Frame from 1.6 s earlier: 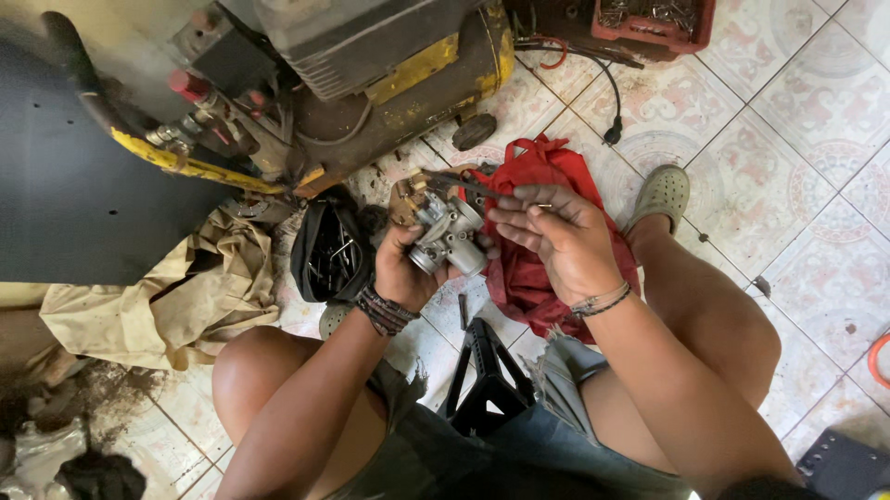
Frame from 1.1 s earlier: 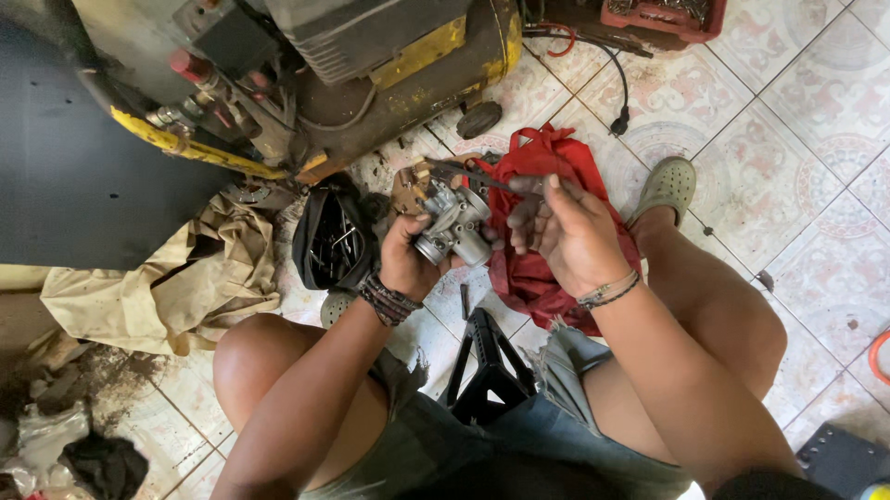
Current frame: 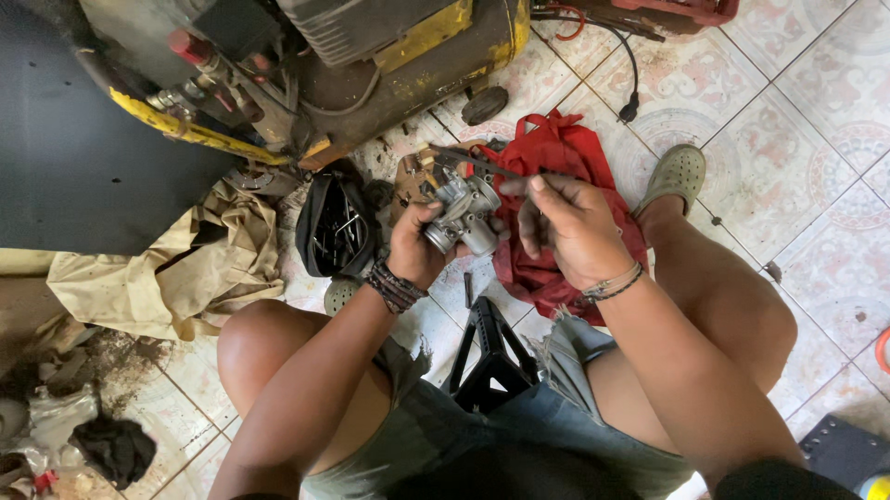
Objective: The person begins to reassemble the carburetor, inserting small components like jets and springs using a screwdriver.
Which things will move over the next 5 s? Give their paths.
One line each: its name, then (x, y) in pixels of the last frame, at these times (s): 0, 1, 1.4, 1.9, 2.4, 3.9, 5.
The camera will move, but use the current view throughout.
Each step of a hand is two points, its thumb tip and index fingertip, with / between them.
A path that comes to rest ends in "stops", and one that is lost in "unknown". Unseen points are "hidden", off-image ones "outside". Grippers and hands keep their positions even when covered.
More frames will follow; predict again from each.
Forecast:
left hand: (435, 203)/(468, 204) (454, 211)/(471, 217) (451, 207)/(470, 213) (451, 210)/(470, 216) (443, 198)/(469, 204) (454, 210)/(474, 217) (467, 197)/(469, 165)
right hand: (532, 183)/(510, 184) (503, 205)/(498, 196) (504, 207)/(495, 191) (498, 206)/(495, 197) (534, 193)/(501, 183) (509, 210)/(498, 200) (503, 205)/(504, 199)

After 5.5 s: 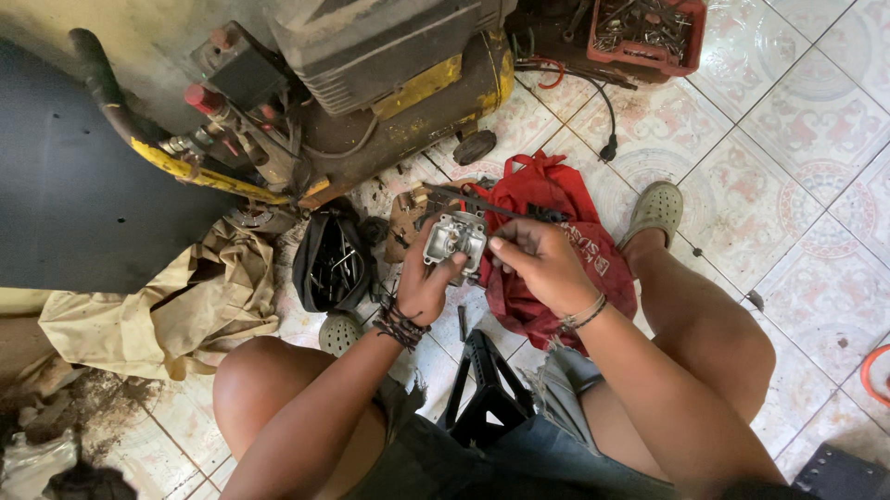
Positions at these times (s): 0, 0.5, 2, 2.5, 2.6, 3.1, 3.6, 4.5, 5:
silver metal carburetor body: (456, 246) (463, 251) (458, 244) (463, 248) (463, 246) (435, 243) (376, 245) (312, 230) (302, 302)
left hand: (466, 245)/(451, 205) (477, 260)/(454, 201) (446, 231)/(453, 220) (455, 229)/(465, 232) (456, 230)/(465, 229) (433, 216)/(405, 221) (367, 233)/(343, 241) (292, 224)/(316, 220) (294, 291)/(288, 289)
right hand: (491, 242)/(489, 246) (502, 238)/(499, 240) (498, 238)/(493, 236) (488, 243)/(496, 229) (489, 244)/(496, 231) (481, 251)/(500, 258) (480, 277)/(481, 232) (482, 240)/(494, 217) (406, 309)/(409, 287)

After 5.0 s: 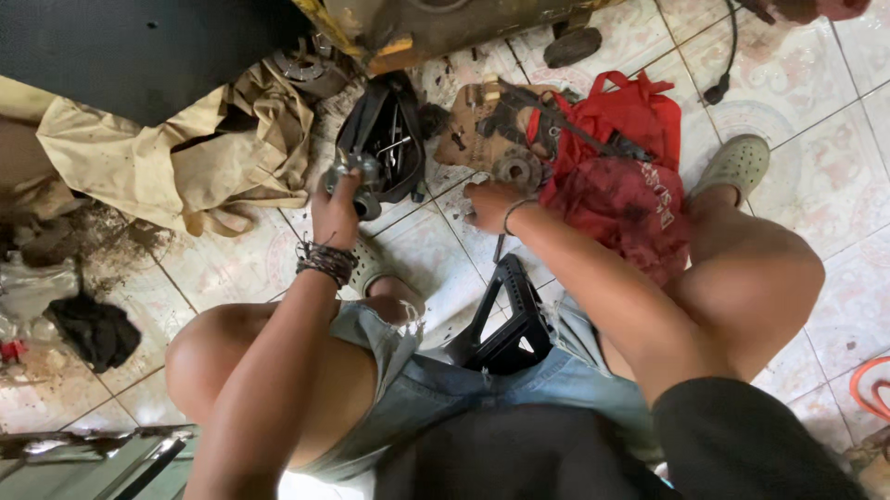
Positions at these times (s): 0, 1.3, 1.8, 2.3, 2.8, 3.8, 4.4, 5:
silver metal carburetor body: (357, 181) (378, 176) (422, 141) (427, 138) (474, 125) (489, 95) (494, 97) (495, 98)
screwdriver with gray and black handle: hidden (441, 230) (521, 167) (553, 175) (597, 159) (633, 126) stops
left hand: (355, 165)/(341, 162) (381, 164)/(358, 167) (418, 142)/(425, 121) (390, 126)/(429, 121) (444, 116)/(466, 114) (500, 91)/(450, 58) (500, 105)/(471, 66) (503, 109)/(471, 69)
right hand: (464, 215)/(469, 193) (436, 255)/(446, 245) (549, 214)/(540, 182) (601, 213)/(600, 183) (633, 199)/(631, 164) (683, 159)/(697, 134) (690, 163)/(703, 137) (688, 164)/(698, 138)

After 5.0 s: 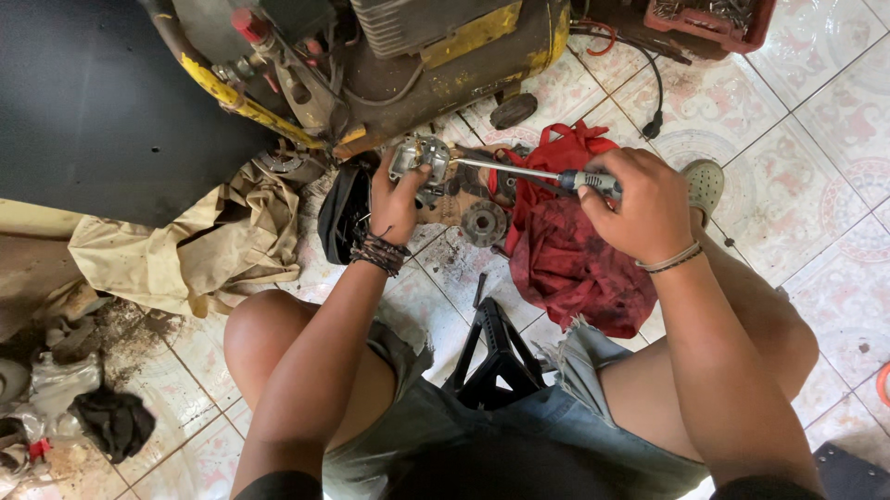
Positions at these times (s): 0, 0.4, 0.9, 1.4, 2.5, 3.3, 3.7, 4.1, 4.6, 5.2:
silver metal carburetor body: (421, 164) (419, 168) (415, 173) (418, 176) (411, 172) (412, 185) (413, 184) (412, 185) (413, 188) (415, 193)
screwdriver with gray and black handle: (538, 174) (534, 182) (528, 184) (530, 196) (520, 195) (520, 198) (520, 198) (520, 198) (518, 200) (518, 214)
left hand: (425, 172)/(401, 144) (429, 178)/(403, 148) (427, 179)/(391, 155) (431, 186)/(394, 156) (409, 179)/(402, 159) (416, 172)/(406, 171) (417, 177)/(410, 177) (417, 169)/(410, 170) (419, 179)/(407, 180) (426, 187)/(407, 188)
right hand: (588, 193)/(588, 171) (583, 197)/(577, 183) (570, 202)/(571, 186) (570, 221)/(571, 195) (551, 217)/(557, 194) (551, 220)/(558, 198) (550, 221)/(555, 199) (551, 221)/(555, 198) (547, 222)/(552, 201) (545, 238)/(549, 219)

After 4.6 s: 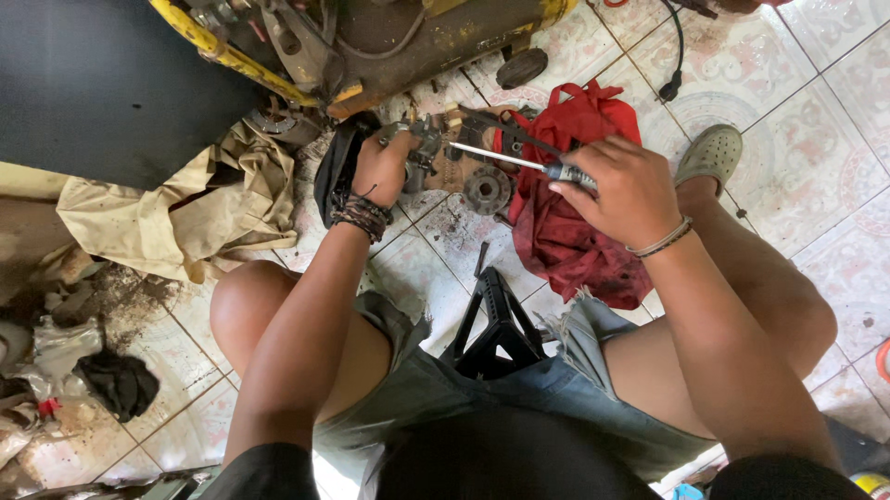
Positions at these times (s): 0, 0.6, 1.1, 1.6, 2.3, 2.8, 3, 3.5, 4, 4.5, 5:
screwdriver with gray and black handle: (527, 162) (526, 178) (523, 176) (518, 174) (525, 162) (530, 157) (531, 162) (528, 172) (523, 181) (522, 183) (525, 191)
left hand: (421, 139)/(408, 140) (428, 147)/(408, 149) (429, 155)/(414, 152) (424, 149)/(408, 143) (411, 126)/(395, 134) (416, 118)/(383, 126) (420, 132)/(402, 139) (423, 145)/(412, 146) (429, 146)/(404, 162) (426, 155)/(413, 152) (432, 160)/(418, 160)
right hand: (557, 187)/(563, 164) (553, 204)/(559, 184) (554, 194)/(556, 178) (549, 199)/(546, 172) (568, 190)/(561, 161) (571, 187)/(565, 159) (570, 189)/(562, 161) (559, 200)/(555, 174) (555, 210)/(553, 186) (557, 213)/(557, 188) (550, 225)/(556, 197)

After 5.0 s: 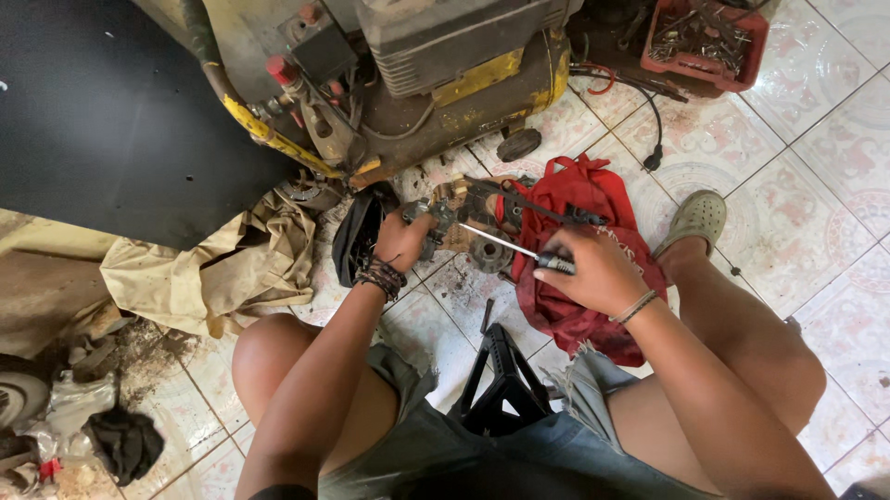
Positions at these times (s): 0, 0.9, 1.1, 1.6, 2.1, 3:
screwdriver with gray and black handle: (520, 249) (517, 251) (519, 252) (516, 238) (515, 250) (523, 227)
left hand: (437, 223)/(424, 224) (438, 223)/(428, 225) (441, 226)/(430, 222) (430, 215)/(417, 223) (437, 222)/(420, 224) (421, 191)/(409, 203)
right hand: (544, 279)/(548, 254) (538, 280)/(541, 261) (541, 272)/(541, 267) (538, 258)/(540, 236) (537, 269)/(537, 259) (558, 255)/(552, 233)

